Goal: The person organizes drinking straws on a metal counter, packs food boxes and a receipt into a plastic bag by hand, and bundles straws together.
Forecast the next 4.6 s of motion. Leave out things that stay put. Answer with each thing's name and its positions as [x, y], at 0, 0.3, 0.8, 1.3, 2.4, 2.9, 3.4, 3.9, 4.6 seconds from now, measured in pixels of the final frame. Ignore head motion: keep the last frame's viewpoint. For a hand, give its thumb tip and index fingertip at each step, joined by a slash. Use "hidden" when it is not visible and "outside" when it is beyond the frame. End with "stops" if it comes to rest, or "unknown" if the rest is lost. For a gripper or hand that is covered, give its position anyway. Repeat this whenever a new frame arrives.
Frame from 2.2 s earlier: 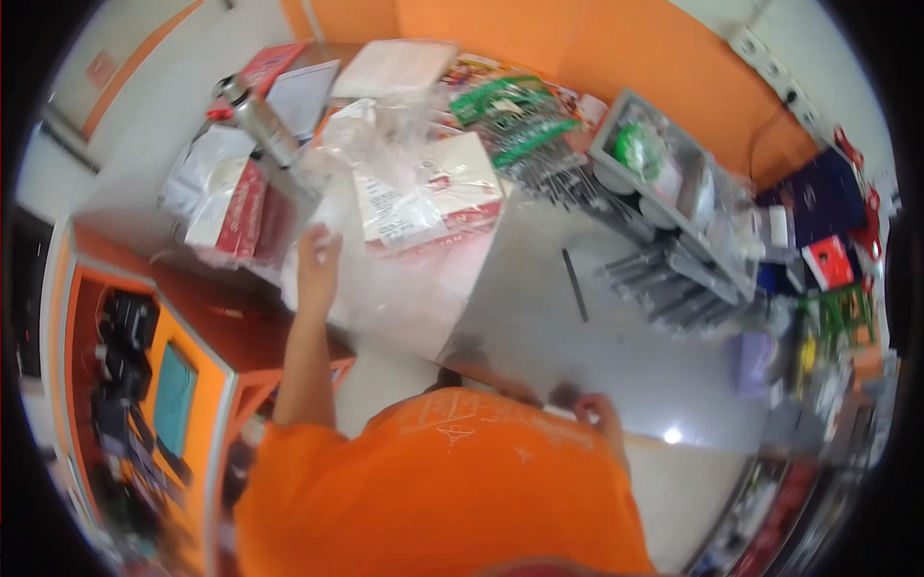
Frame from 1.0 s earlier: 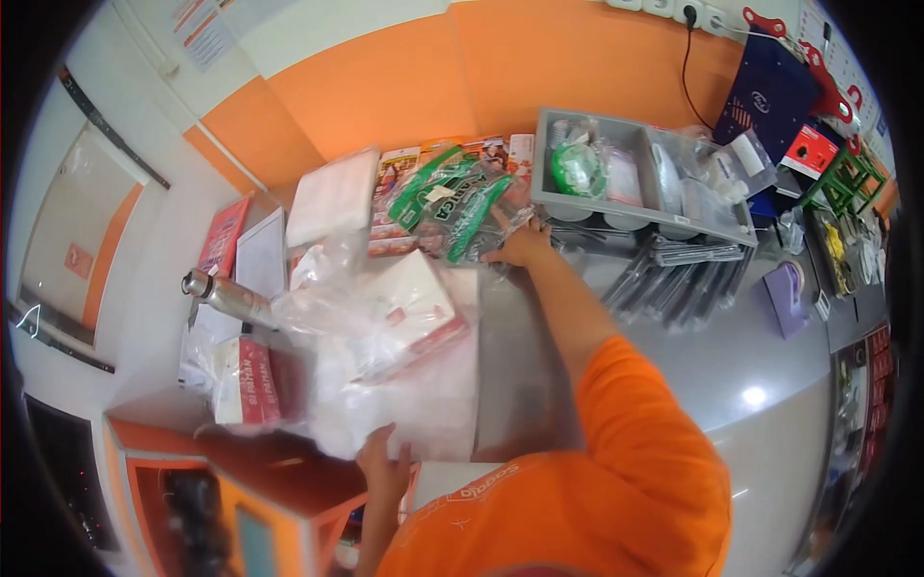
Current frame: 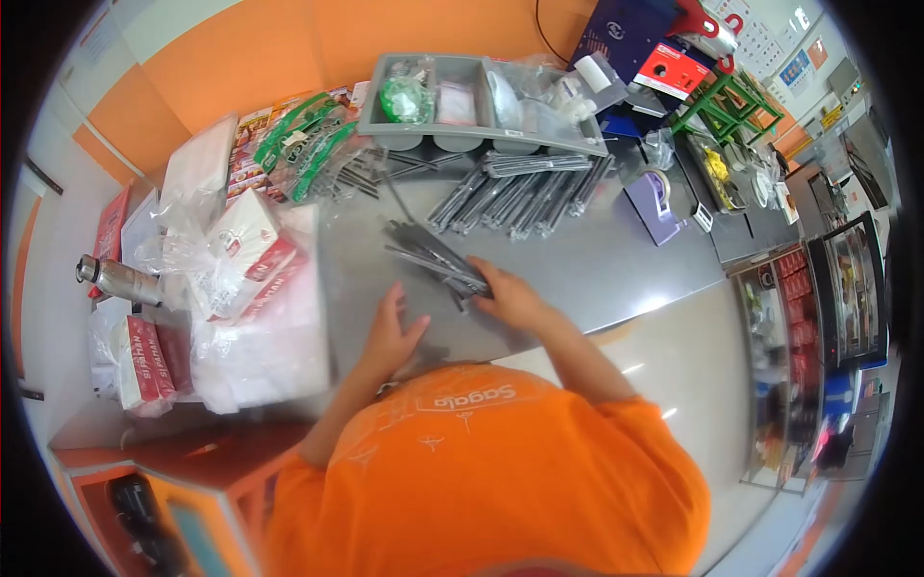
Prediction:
bunch of wrapped black straws: [436, 263] [426, 255] [451, 270] [451, 270] [422, 334] [411, 308] [369, 304] [266, 347] [285, 326]
left hand: [423, 321]/[405, 288] [421, 282]/[393, 272] [422, 287]/[390, 277] [431, 306]/[404, 292] [431, 313]/[429, 303] [426, 302]/[430, 293] [368, 298]/[384, 295] [249, 340]/[262, 332] [277, 311]/[290, 313]
right hand: [483, 298]/[477, 257] [456, 289]/[453, 268] [507, 245]/[503, 249] [563, 265]/[559, 256] [490, 333]/[478, 319] [489, 256]/[483, 232] [481, 324]/[469, 293] [370, 295]/[367, 278] [355, 357]/[358, 372]

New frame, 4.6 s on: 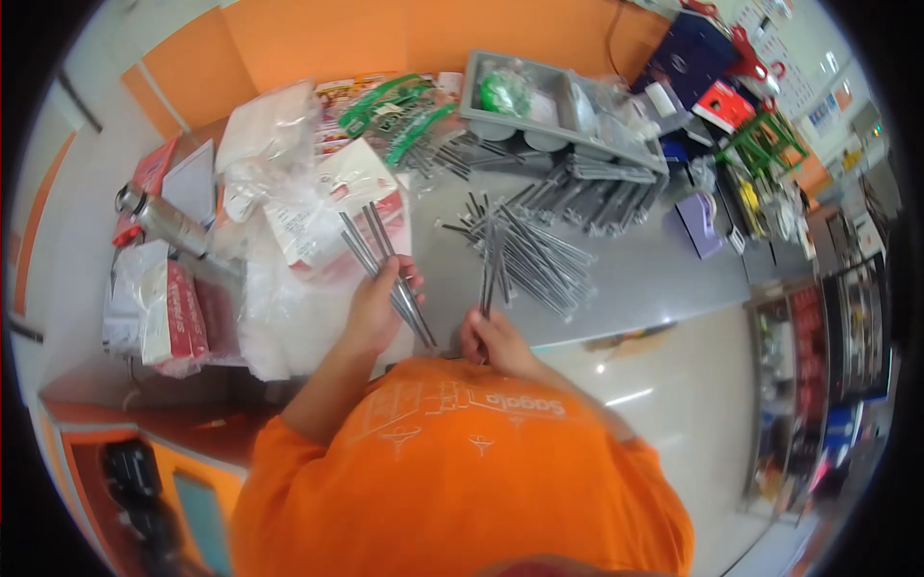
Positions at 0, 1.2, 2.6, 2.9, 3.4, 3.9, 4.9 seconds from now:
bunch of wrapped black straws: [390, 280] [355, 295] [418, 309] [424, 319] [422, 319] [364, 296] [434, 315]
left hand: [392, 260]/[404, 264] [360, 281]/[366, 266] [433, 297]/[448, 297] [438, 311]/[452, 318] [432, 310]/[442, 295] [379, 289]/[382, 288] [444, 337]/[450, 338]
right hand: [470, 317]/[468, 333] [484, 229]/[496, 211] [478, 247]/[466, 253] [422, 282]/[429, 287] [421, 273]/[437, 266] [484, 248]/[485, 236] [454, 279]/[438, 283]

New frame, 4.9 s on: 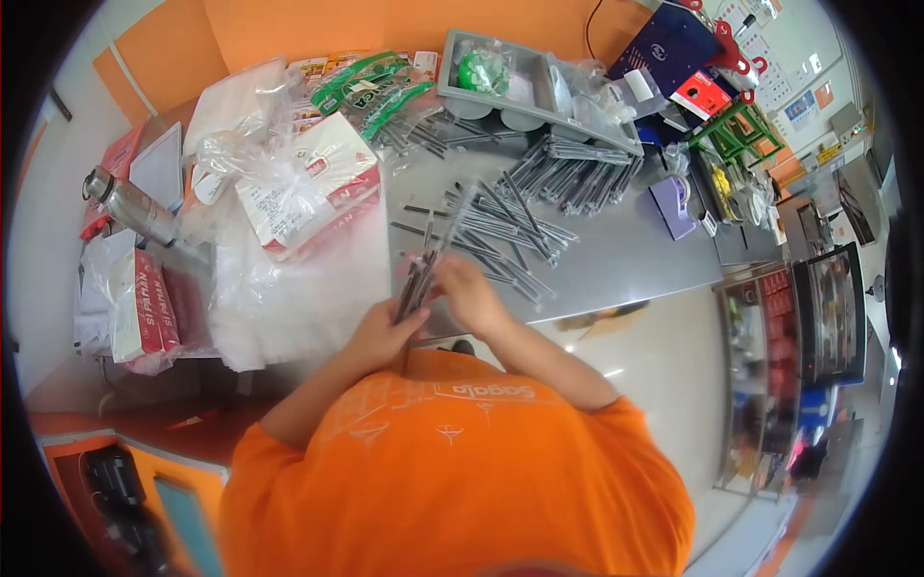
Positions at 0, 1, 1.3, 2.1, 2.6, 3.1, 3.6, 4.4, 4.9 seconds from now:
bunch of wrapped black straws: [416, 293] [368, 271] [349, 272] [379, 261] [359, 279] [321, 274] [397, 281] [347, 278] [349, 277]
left hand: [427, 316]/[433, 317] [380, 256]/[384, 253] [343, 250]/[356, 258] [393, 244]/[396, 247] [375, 261]/[375, 257] [345, 258]/[348, 253] [409, 277]/[416, 266] [373, 275]/[369, 271] [373, 273]/[369, 271]
right hand: [437, 255]/[419, 260] [412, 272]/[411, 239] [475, 262]/[478, 238] [415, 266]/[405, 269] [450, 206]/[457, 198] [452, 103]/[462, 108] [404, 228]/[411, 227] [467, 179]/[475, 176] [495, 204]/[504, 195]

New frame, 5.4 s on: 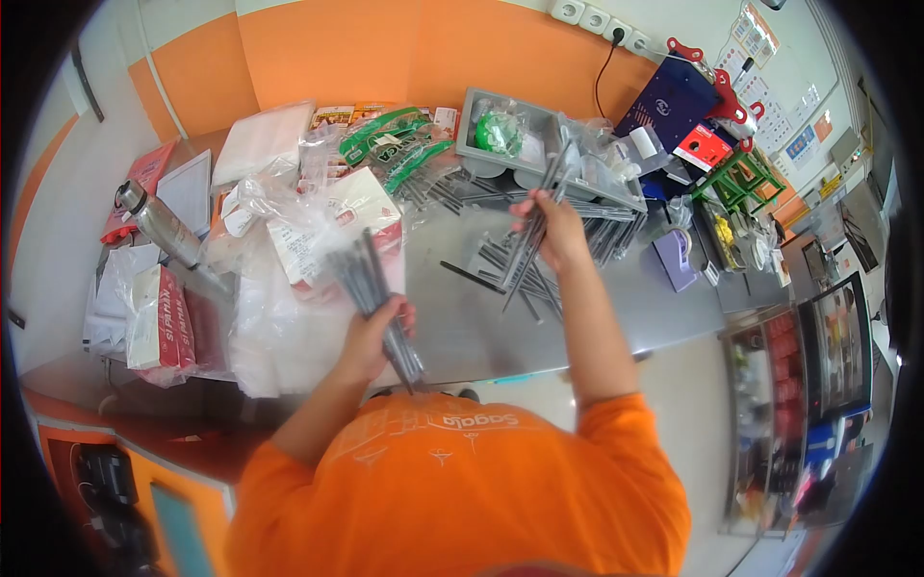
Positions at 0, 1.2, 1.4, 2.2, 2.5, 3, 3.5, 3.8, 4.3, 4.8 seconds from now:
bunch of wrapped black straws: [378, 310] [556, 337] [633, 345] [720, 343] [725, 327] [717, 314] [698, 304] [697, 298] [711, 301] [704, 306]
left hand: [397, 301]/[400, 298] [564, 353]/[568, 335] [636, 357]/[636, 338] [717, 358]/[714, 351] [714, 349]/[711, 343] [719, 339]/[709, 328] [696, 318]/[693, 297] [698, 312]/[692, 306] [714, 316]/[711, 313] [705, 318]/[697, 314]
right hand: [537, 193]/[531, 198] [598, 239]/[585, 233] [659, 295]/[643, 281] [730, 327]/[724, 320] [737, 312]/[733, 305] [722, 287]/[718, 294] [696, 264]/[689, 267] [726, 284]/[723, 289] [708, 309]/[707, 309] [706, 281]/[703, 283]

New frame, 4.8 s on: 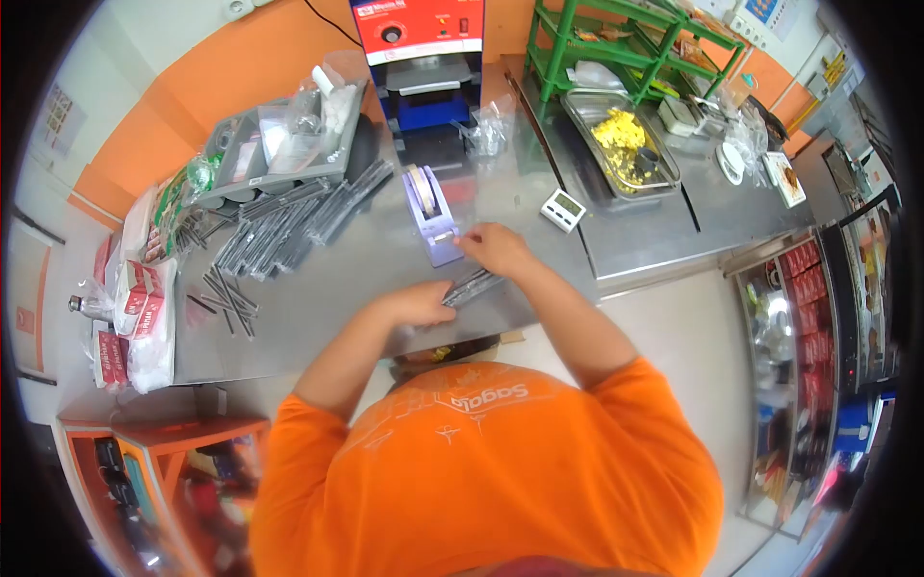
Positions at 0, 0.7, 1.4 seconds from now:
bunch of wrapped black straws: [465, 290] [453, 308] [308, 317]
left hand: [454, 316]/[450, 306] [430, 310]/[433, 302] [305, 319]/[309, 318]
right hand: [465, 243]/[474, 245] [454, 291]/[460, 291] [330, 355]/[339, 329]

